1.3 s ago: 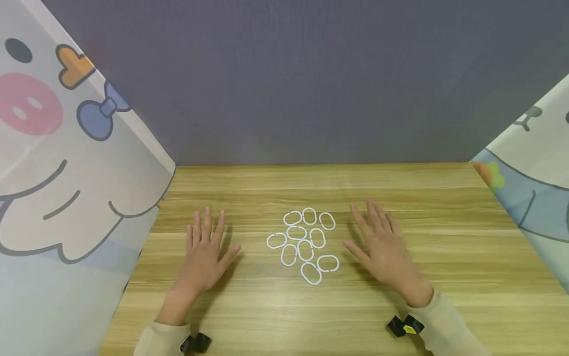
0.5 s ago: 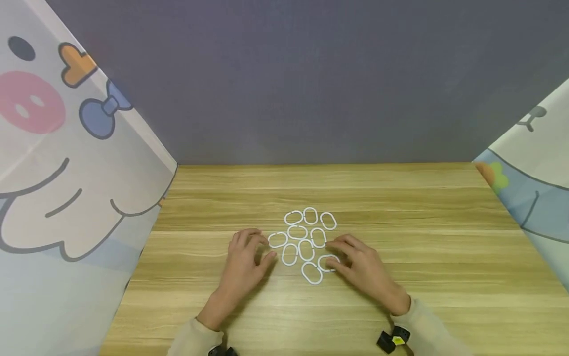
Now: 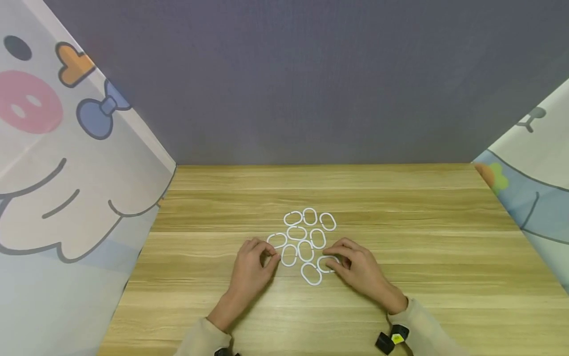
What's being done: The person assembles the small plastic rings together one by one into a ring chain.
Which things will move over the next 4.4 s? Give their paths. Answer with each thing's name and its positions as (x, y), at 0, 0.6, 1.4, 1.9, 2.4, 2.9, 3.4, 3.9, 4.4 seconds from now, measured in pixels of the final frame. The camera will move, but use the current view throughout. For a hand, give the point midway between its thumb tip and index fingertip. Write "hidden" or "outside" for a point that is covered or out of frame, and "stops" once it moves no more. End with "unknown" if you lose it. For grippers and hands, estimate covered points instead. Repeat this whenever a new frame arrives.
white plastic ring: (289, 255) (289, 255) (276, 249) (274, 250) (273, 248) (274, 252) (278, 250) (285, 248) (289, 250)
white plastic ring: (328, 264) (328, 265) (331, 261) (331, 262) (329, 259) (327, 255) (325, 253) (315, 248) (307, 249)
left hand: (275, 262) (280, 263) (272, 262) (272, 255) (272, 255) (267, 250) (272, 247) (279, 246) (284, 248)
right hand: (325, 263) (327, 263) (332, 259) (332, 259) (333, 257) (330, 253) (327, 249) (318, 247) (310, 248)

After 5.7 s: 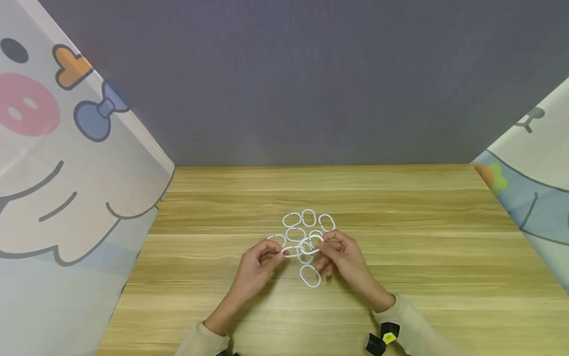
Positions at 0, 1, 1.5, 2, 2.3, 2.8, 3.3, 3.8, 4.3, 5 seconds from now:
white plastic ring: (292, 252) (303, 265) (299, 267) (293, 272) (290, 270) (282, 264) stops
white plastic ring: (311, 245) (304, 250) (303, 251) (301, 253) (298, 252) (287, 247) stops
left hand: (282, 260) (285, 259) (296, 260) (292, 261) (289, 259) (279, 254) stops
right hand: (319, 249) (313, 258) (312, 260) (310, 263) (310, 262) (313, 268) (309, 281) (309, 287) (313, 287) (311, 282)

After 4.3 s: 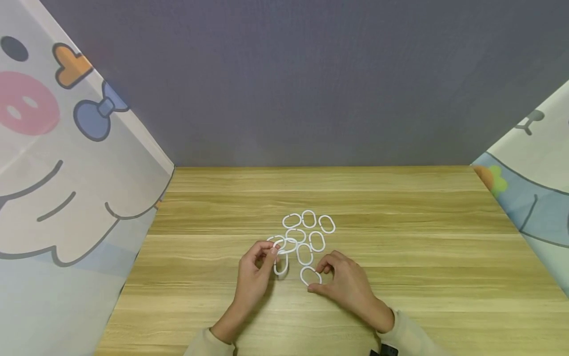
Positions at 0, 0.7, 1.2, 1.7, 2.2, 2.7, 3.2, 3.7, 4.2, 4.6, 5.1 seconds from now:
white plastic ring: (284, 245) (285, 246) (286, 247) (288, 249) (290, 252) (292, 254) (294, 259) (295, 261) (297, 264) (294, 264) (292, 264)
white plastic ring: (311, 278) (308, 281) (308, 279) (314, 274) (312, 268) (309, 261) (304, 263) (305, 265) (306, 267) (309, 263) (311, 260)
left hand: (276, 254) (275, 254) (276, 254) (279, 256) (281, 258) (283, 258) (286, 261) (287, 262) (289, 265) (287, 265) (285, 269)
right hand: (314, 288) (311, 283) (313, 282) (316, 270) (312, 261) (309, 255) (303, 256) (303, 258) (303, 260) (309, 257) (316, 257)

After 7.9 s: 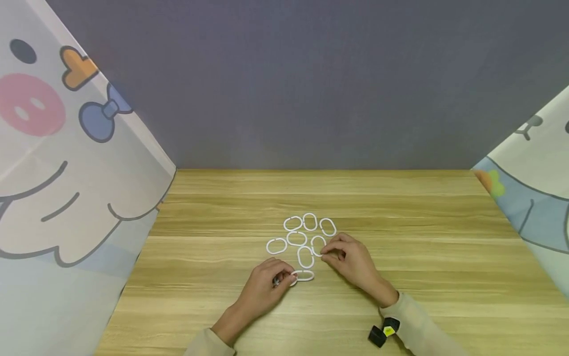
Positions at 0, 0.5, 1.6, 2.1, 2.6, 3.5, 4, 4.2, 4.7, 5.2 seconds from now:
white plastic ring: (302, 275) (302, 276) (302, 276) (302, 277) (303, 278) (299, 280) (295, 287) stops
white plastic ring: (319, 246) (325, 246) (317, 267) (312, 274) (312, 276) (315, 273) (311, 275) (308, 274) stops
right hand: (323, 260) (327, 256) (322, 260) (315, 267) (312, 271) (319, 269) (318, 276) stops

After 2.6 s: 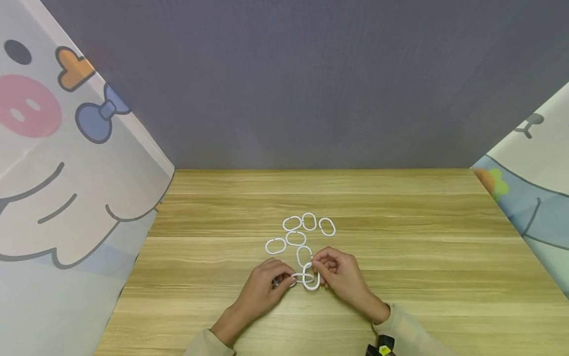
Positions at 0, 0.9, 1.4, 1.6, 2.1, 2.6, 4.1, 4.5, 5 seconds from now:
white plastic ring: (302, 278) (298, 280) (294, 288) stops
white plastic ring: (305, 257) (305, 257) (305, 257) (305, 257) (305, 257) (305, 257) (314, 257) (315, 257) (320, 249)
right hand: (312, 271) (318, 269) (317, 276) (316, 277) (314, 279) (315, 275) (317, 272) (318, 272) (326, 261)

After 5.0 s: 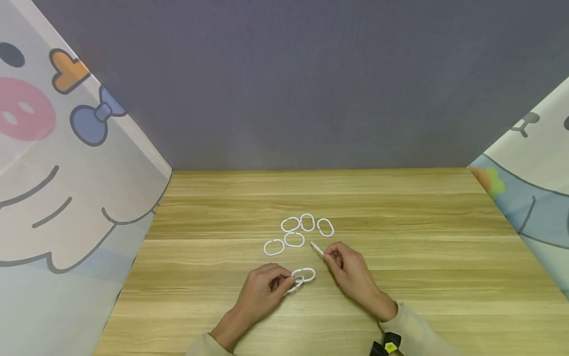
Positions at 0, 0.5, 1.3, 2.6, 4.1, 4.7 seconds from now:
white plastic ring: (318, 250) (322, 251) (325, 256) (310, 266) (317, 274) (316, 267)
right hand: (325, 261) (332, 263) (334, 271) (319, 281) (323, 273) (323, 274)

